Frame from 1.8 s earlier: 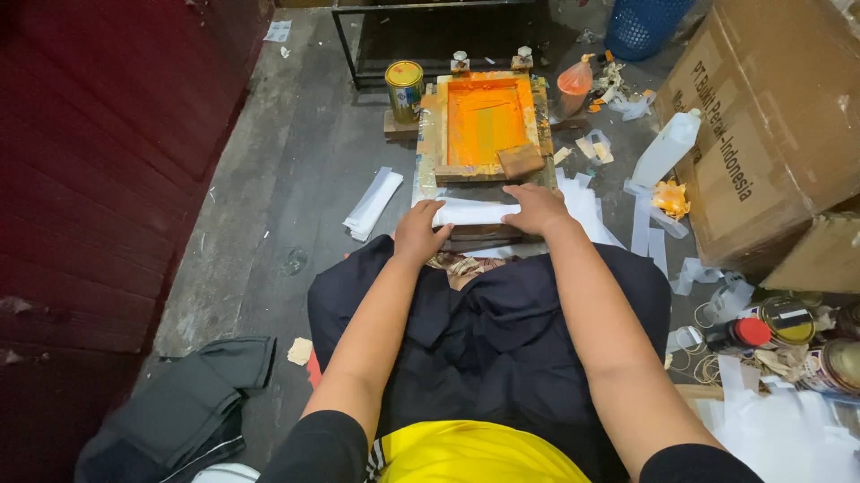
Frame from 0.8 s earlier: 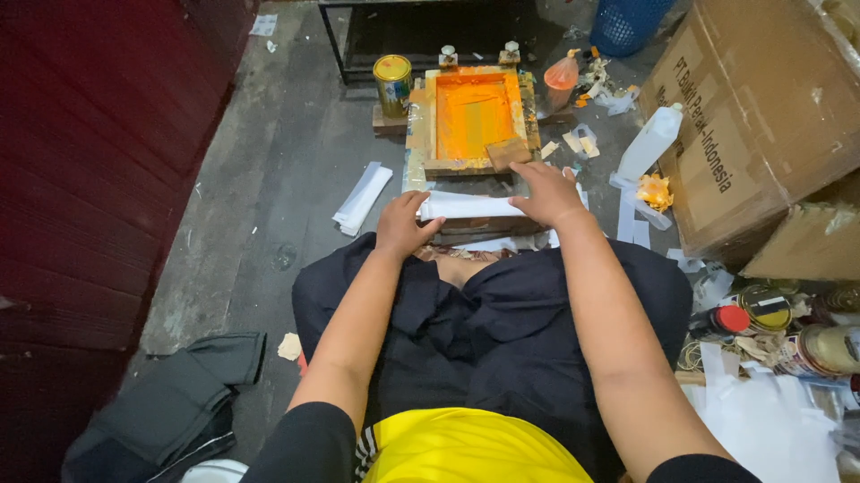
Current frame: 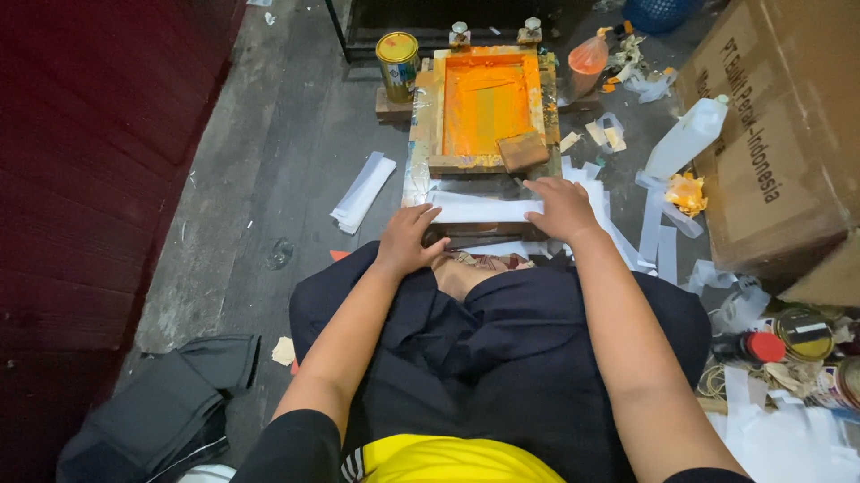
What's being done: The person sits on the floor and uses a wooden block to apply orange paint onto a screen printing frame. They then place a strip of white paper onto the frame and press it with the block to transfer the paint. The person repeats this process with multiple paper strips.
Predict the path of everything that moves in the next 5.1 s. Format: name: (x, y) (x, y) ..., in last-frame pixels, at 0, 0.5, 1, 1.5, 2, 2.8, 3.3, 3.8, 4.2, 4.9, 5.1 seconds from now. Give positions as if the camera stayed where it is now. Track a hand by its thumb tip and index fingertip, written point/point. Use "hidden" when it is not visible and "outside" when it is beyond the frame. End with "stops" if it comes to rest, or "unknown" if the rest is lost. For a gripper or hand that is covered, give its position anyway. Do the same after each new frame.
single translucent white paper strip: hidden hidden hidden hidden hidden (491, 190) (488, 191) (490, 162) (494, 160) (513, 167) (488, 166)
left hand: (448, 240)/(441, 209) (458, 228)/(449, 187) (461, 221)/(454, 185) (458, 219)/(456, 193) (453, 213)/(456, 194) (446, 214)/(453, 193) (446, 209)/(452, 199) (443, 175)/(443, 168) (444, 182)/(440, 177) (474, 182)/(467, 172) (444, 179)/(439, 170)
right hand: (528, 214)/(525, 183) (519, 218)/(516, 188) (524, 224)/(520, 204) (525, 219)/(521, 200) (526, 214)/(522, 194) (531, 202)/(528, 183) (528, 183)/(524, 180) (539, 163)/(535, 164) (536, 158)/(534, 159) (530, 167)/(532, 169) (536, 151)/(535, 149)

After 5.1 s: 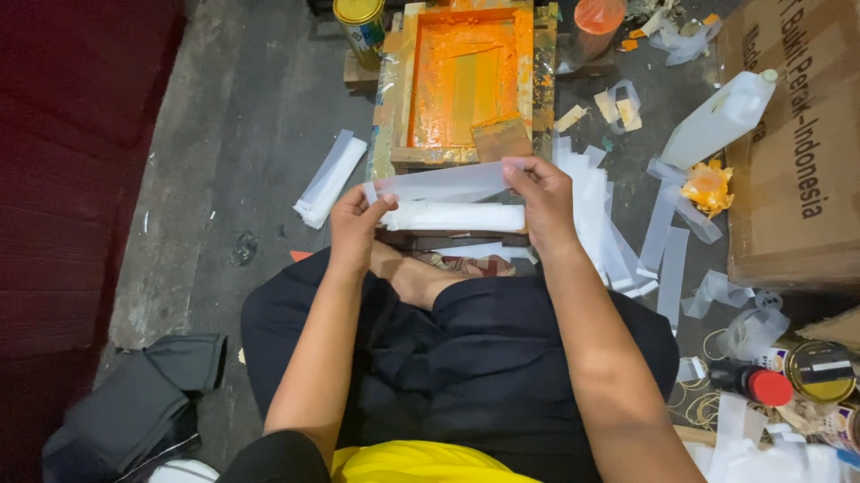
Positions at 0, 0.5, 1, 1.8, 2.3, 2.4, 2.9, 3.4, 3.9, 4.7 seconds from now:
single translucent white paper strip: (446, 181) (441, 190) (446, 198) (439, 204) (444, 205) (454, 201) (459, 203) (489, 222) (457, 265) (336, 263)
left hand: (394, 196)/(390, 184) (377, 200)/(381, 194) (383, 210)/(379, 192) (446, 189)/(446, 164) (433, 191)/(429, 174) (412, 190)/(409, 174) (389, 201)/(386, 196) (439, 255)/(437, 236) (449, 306)/(465, 267) (387, 291)/(397, 246)
right hand: (504, 166)/(504, 160) (508, 175)/(506, 171) (503, 183)/(505, 166) (497, 188)/(503, 175) (508, 187)/(514, 173) (517, 180)/(524, 168) (523, 180)/(529, 165) (536, 165)/(555, 142) (495, 183)/(507, 147) (476, 168)/(472, 131)

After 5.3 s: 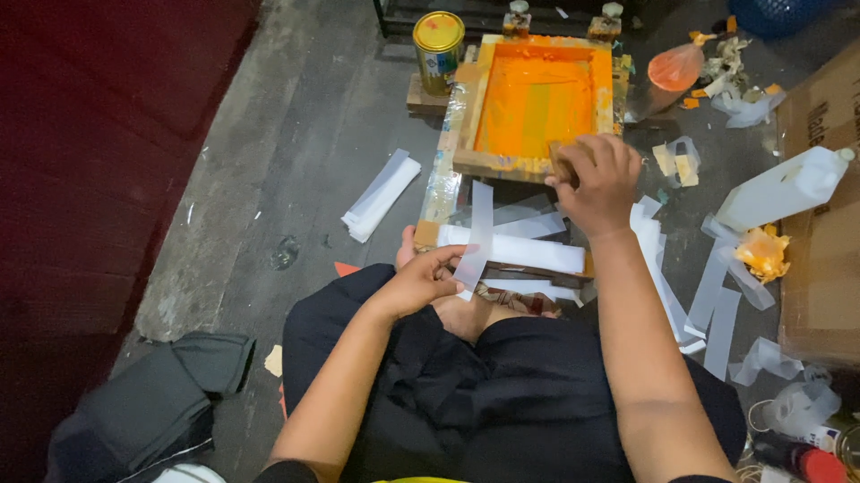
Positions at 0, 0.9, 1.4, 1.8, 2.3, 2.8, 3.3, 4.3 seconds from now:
wooden screen printing frame with orange paint: (539, 107) (548, 81) (544, 89) (538, 106) (537, 117) stops
small wooden squeegee block: (572, 161) (592, 120) (586, 132) (571, 166) (564, 185) (561, 186) (564, 185) (534, 143)
single translucent white paper strip: (478, 237) (524, 151) (515, 165) (515, 165) hidden hidden hidden hidden
left hand: (461, 290)/(475, 249) (518, 190)/(507, 171) (486, 266)/(486, 221) (480, 260)/(490, 233) (484, 220)/(469, 172) (495, 226)/(475, 173) (492, 223)/(474, 171) (498, 228)/(478, 171)
right hand: (554, 178)/(563, 156) (566, 133)/(592, 112) (559, 146)/(576, 125) (546, 187)/(552, 151) (547, 207)/(546, 164) (547, 209)/(543, 166) (556, 198)/(546, 168) (530, 166)/(512, 132)

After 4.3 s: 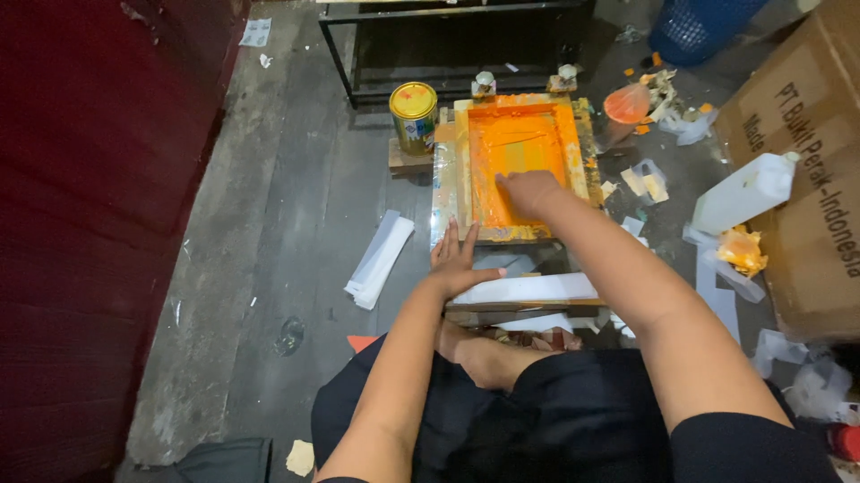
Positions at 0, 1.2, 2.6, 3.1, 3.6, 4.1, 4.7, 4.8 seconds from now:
small wooden squeegee block: (519, 186) (517, 162) (517, 158) (520, 193) (521, 184) (508, 172) (524, 211) (524, 199)
left hand: (511, 274)/(476, 222) (509, 273)/(474, 222) (509, 271)/(475, 222) (508, 270)/(475, 222) (510, 265)/(473, 221) stops
right hand: (520, 208)/(495, 179) (513, 171)/(504, 163) (513, 167)/(515, 167) (521, 199)/(515, 201) (522, 184)/(524, 194) (503, 186)/(503, 169) (521, 215)/(527, 219) (517, 197)/(527, 207)

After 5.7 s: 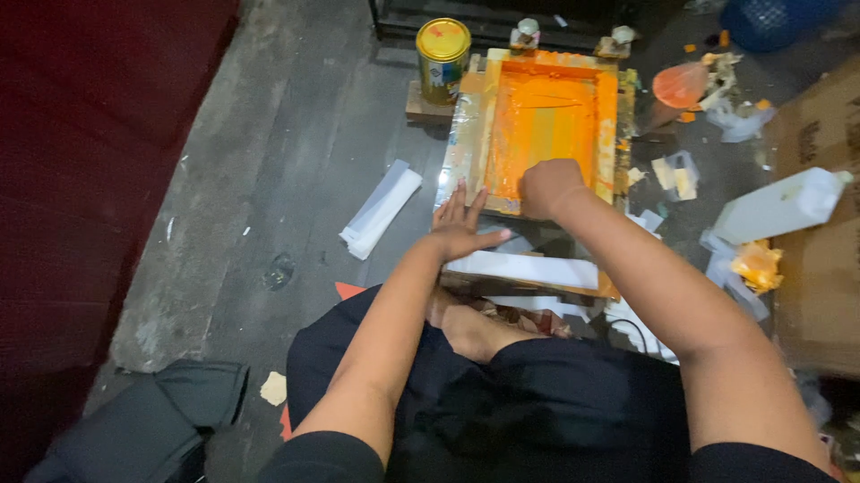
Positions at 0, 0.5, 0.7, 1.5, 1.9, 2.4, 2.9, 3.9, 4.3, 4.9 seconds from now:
wooden screen printing frame with orange paint: (546, 131) (546, 131) (546, 131) (546, 131) (546, 131) (546, 131) (546, 131) (554, 111) (559, 101) (546, 128)
small wooden squeegee block: (540, 193) (551, 146) (550, 134) (544, 170) (537, 135) (540, 191) (587, 200) (610, 152) (626, 135) (594, 185)
single translucent white paper strip: hidden hidden hidden hidden hidden hidden hidden (522, 195) (525, 185) (506, 233)
left hand: (512, 237)/(484, 190) (508, 241)/(483, 191) (513, 241)/(487, 189) (511, 252)/(485, 189) (511, 246)/(485, 187) (511, 247)/(486, 191) (510, 251)/(482, 191) (499, 220)/(474, 188) (523, 223)/(526, 189) (476, 246)/(480, 244)
right hand: (530, 200)/(540, 195) (534, 154)/(546, 142) (539, 135)/(542, 121) (528, 172)/(530, 168) (524, 144)/(529, 131) (537, 203)/(522, 184) (557, 214)/(568, 176) (568, 183)/(602, 146) (575, 162)/(613, 132) (553, 211)/(584, 171)

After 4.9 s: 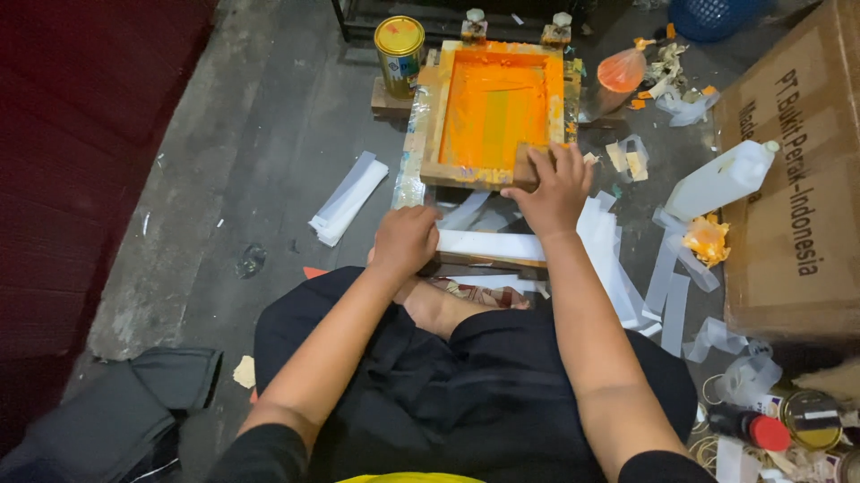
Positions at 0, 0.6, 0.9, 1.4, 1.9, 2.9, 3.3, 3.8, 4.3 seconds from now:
single translucent white paper strip: (461, 212) (452, 245) (461, 268) (447, 273) (451, 261) (451, 253) stops
left hand: (433, 225)/(437, 223) (401, 254)/(406, 246) (408, 281)/(413, 266) (400, 287)/(398, 268) (384, 259)/(388, 245) (373, 255)/(380, 239) (377, 252)/(384, 236) (373, 251)/(381, 231) (373, 250)/(381, 229)
right hand: (503, 190)/(529, 151) (492, 252)/(485, 211) (502, 277)/(503, 270) (506, 274)/(502, 257) (512, 274)/(513, 261) (520, 257)/(522, 247) (531, 257)/(531, 249) stops

